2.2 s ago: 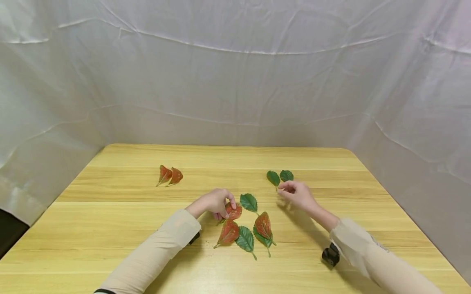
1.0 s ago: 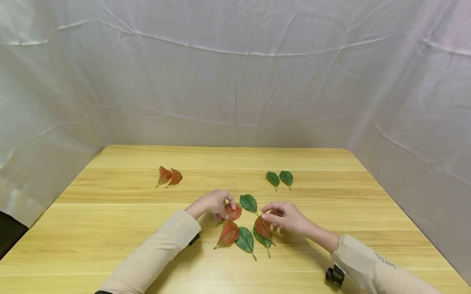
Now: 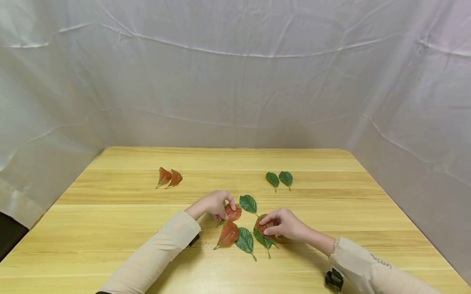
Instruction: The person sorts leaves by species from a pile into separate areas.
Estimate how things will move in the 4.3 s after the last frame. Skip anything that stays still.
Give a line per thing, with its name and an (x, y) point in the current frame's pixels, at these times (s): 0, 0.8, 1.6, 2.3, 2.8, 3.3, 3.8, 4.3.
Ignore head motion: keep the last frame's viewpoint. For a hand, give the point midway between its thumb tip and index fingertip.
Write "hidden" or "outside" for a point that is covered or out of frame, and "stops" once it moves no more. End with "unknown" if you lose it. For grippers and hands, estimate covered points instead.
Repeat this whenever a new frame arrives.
red leaf: (234, 213) (234, 213) (224, 198) (207, 186) (195, 179) (189, 179) stops
left hand: (232, 215) (232, 214) (225, 199) (208, 186) (195, 178) (188, 177) (185, 177) (187, 174)

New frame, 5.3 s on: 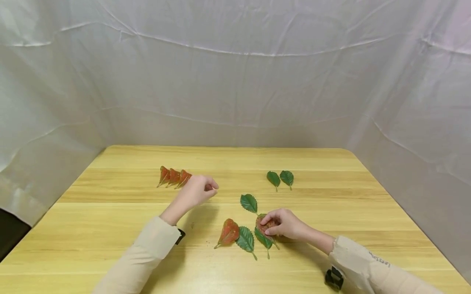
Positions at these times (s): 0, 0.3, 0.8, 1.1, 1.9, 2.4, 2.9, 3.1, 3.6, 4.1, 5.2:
green leaf: (249, 203) (249, 203) (249, 203) (249, 203) (249, 203) (249, 203) (249, 203) (249, 203) (249, 203) (250, 204) (257, 195)
left hand: (219, 191) (224, 200) (229, 211) (232, 221) (229, 231) stops
right hand: (264, 229) (264, 229) (265, 229) (265, 229) (265, 229) (264, 227) (262, 212) (263, 207) (260, 200) (257, 201) (264, 194)

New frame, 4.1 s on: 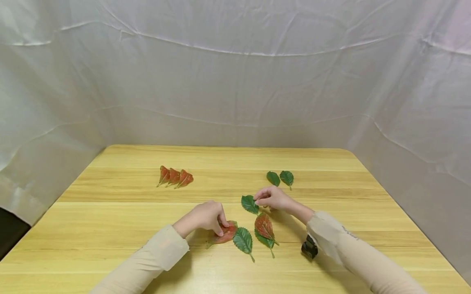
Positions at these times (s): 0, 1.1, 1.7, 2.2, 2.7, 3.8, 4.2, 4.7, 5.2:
green leaf: (250, 204) (257, 195) (266, 188) (277, 186) (291, 183) (299, 179) stops
right hand: (256, 201) (264, 194) (273, 187) (284, 186) (298, 182) (305, 178) (306, 180) (300, 184) (292, 195)

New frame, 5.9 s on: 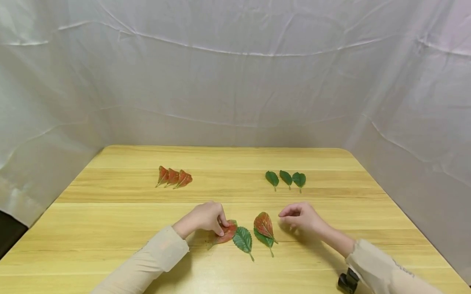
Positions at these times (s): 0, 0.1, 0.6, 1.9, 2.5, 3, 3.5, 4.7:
red leaf with green edge: (263, 225) (263, 225) (263, 225) (263, 225) (263, 225) (263, 225) (263, 225) (255, 212)
left hand: (227, 232) (227, 232) (227, 232) (230, 225) (245, 207) (257, 210) (263, 216) (251, 211)
right hand: (283, 219) (280, 224) (275, 240) (271, 253) stops

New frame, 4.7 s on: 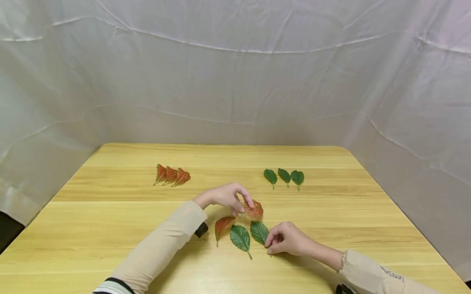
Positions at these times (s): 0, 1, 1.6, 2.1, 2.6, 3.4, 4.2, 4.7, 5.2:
red leaf with green edge: (253, 211) (237, 187) (219, 183) (207, 180) (191, 184) (157, 188) (149, 194) stops
left hand: (249, 209) (233, 187) (221, 179) (207, 176) (193, 177) (161, 180) (153, 186) (151, 180) (162, 172)

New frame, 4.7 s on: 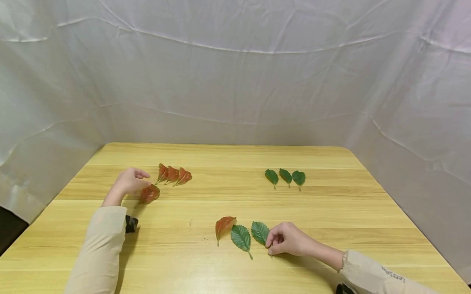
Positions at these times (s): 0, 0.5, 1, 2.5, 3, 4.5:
left hand: (152, 180) (163, 172) (179, 174) (224, 208) (229, 221) (228, 228)
right hand: (270, 252) (270, 252) (270, 252) (270, 252) (269, 250) (262, 232)

